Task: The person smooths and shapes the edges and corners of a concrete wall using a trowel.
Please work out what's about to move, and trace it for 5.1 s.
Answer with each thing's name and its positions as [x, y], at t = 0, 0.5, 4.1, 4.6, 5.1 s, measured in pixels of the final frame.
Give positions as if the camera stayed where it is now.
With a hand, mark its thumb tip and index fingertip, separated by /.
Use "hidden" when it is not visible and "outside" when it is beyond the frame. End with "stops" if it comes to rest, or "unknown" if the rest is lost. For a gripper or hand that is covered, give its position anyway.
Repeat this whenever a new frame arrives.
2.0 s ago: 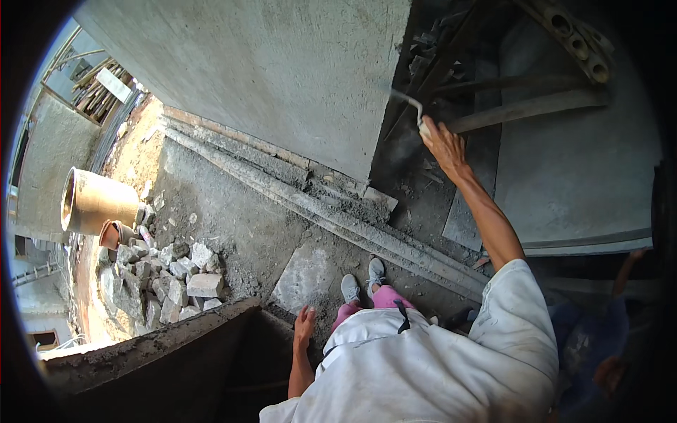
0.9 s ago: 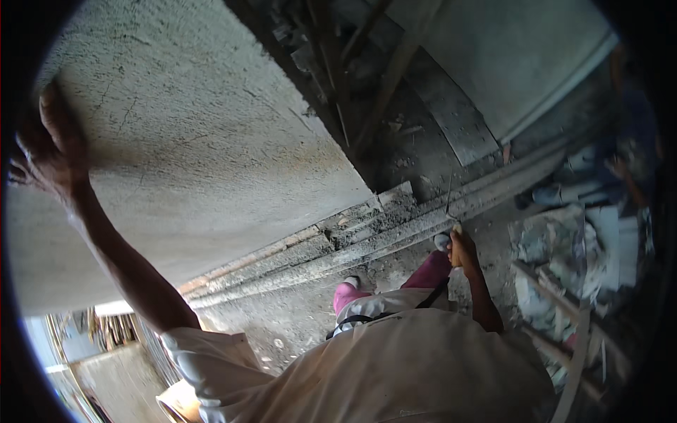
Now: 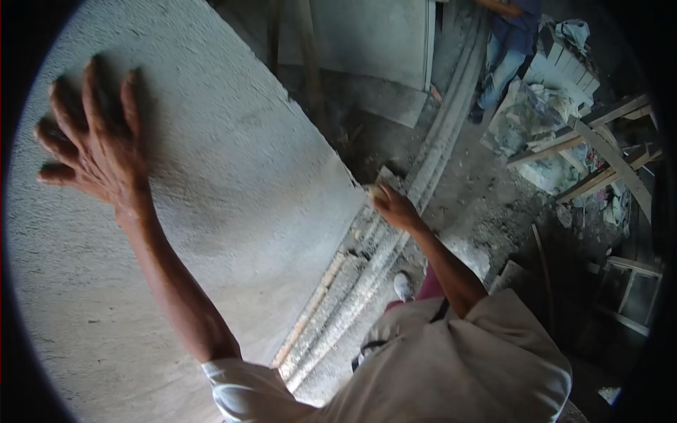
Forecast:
steel trowel with wooden handle: [357, 182] [337, 162] [357, 156] [362, 181] [368, 190]
left hand: [131, 79]/[95, 59] [128, 93]/[88, 70] unknown
right hand: [369, 196]/[375, 175] [362, 187]/[368, 166] [322, 191]/[337, 186] [341, 198]/[349, 201] [354, 210]/[359, 215]

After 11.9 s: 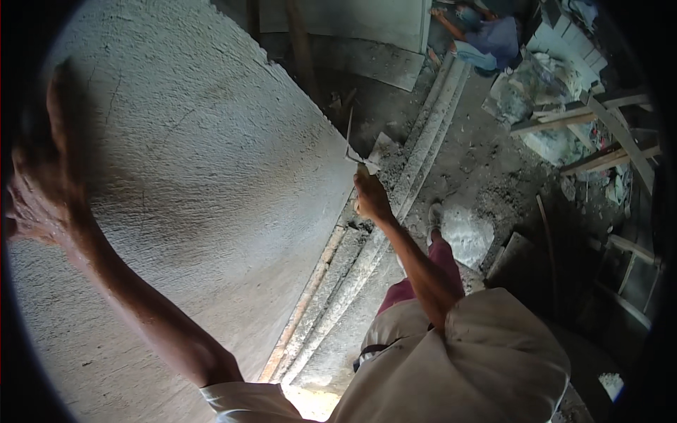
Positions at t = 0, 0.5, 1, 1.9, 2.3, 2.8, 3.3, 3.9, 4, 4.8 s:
steel trowel with wooden handle: [349, 154] [355, 124] [343, 143] hidden hidden hidden hidden [451, 210] [442, 223] hidden
right hand: [350, 179]/[354, 179] [355, 160]/[352, 162] [350, 163]/[352, 171] [454, 253]/[453, 242] [483, 280]/[484, 282] [470, 254]/[472, 252] [503, 215]/[504, 214] [465, 219]/[464, 218] [458, 229]/[457, 227] unknown

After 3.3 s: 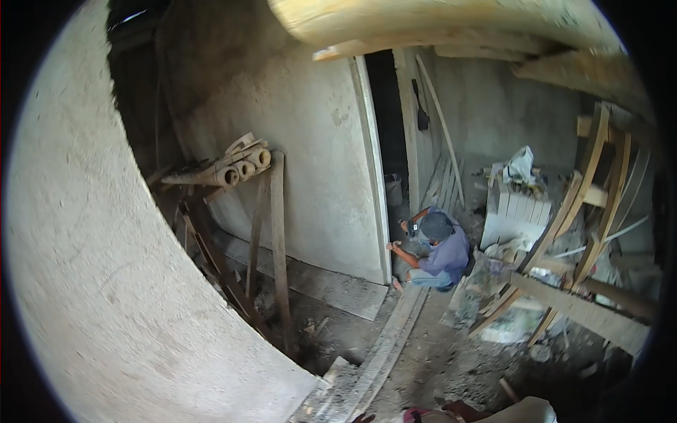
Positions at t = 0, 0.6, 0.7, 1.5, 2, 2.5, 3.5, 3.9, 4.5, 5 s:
steel trowel with wooden handle: hidden [386, 415] outside [141, 194] [145, 130] [126, 141] [145, 174] [155, 186] [160, 200] [168, 205]
left hand: [382, 408]/[374, 395] outside outside [74, 333]/[54, 324] unknown
right hand: [446, 412]/[448, 411] [398, 420]/[400, 420] outside [162, 232]/[177, 197] [156, 169]/[171, 141] [139, 168]/[154, 142] [158, 207]/[174, 188] [164, 223]/[180, 207] [174, 231]/[190, 223] [184, 236]/[201, 229]

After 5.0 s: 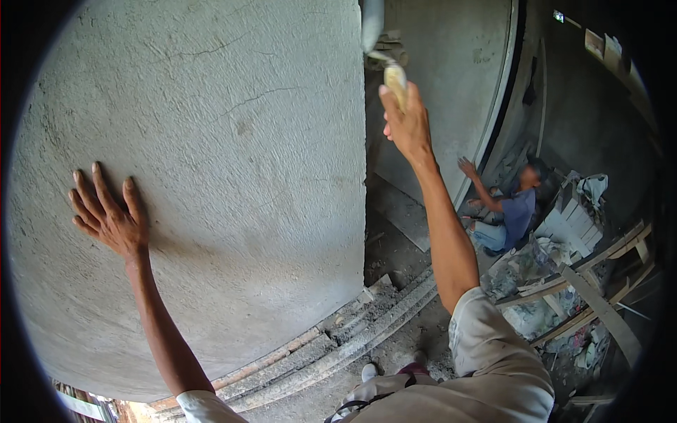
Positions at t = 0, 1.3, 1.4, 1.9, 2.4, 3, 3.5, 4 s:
steel trowel with wooden handle: [374, 51] [378, 114] [374, 119] [368, 164] [386, 196] [384, 157] outside outside
right hand: [390, 89]/[399, 92] [383, 153]/[392, 157] [384, 158]/[392, 162] [373, 199]/[380, 207] [381, 230]/[383, 235] [385, 199]/[393, 196] outside outside

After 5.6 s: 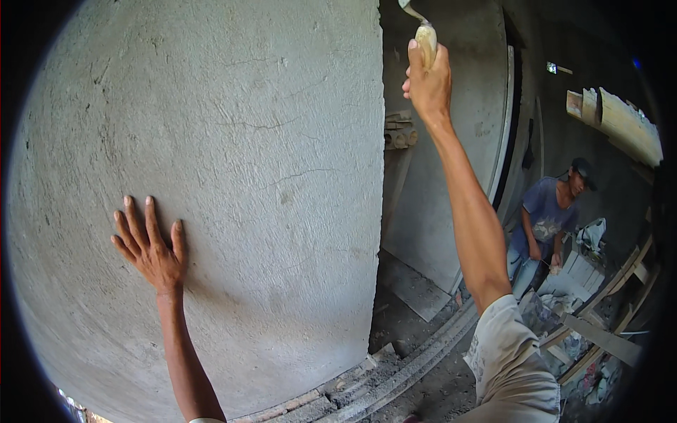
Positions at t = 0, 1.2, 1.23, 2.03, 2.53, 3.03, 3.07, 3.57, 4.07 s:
steel trowel with wooden handle: [416, 16] [417, 63] [406, 61] [425, 128] [386, 137] [393, 136] [388, 140] [414, 156] [400, 177]
right hand: [405, 43]/[413, 53] [412, 97]/[415, 105] [404, 93]/[409, 101] [431, 172]/[445, 158] [392, 177]/[406, 164] [399, 172]/[417, 162] [397, 175]/[414, 165] [402, 192]/[415, 186] [400, 213]/[411, 212]

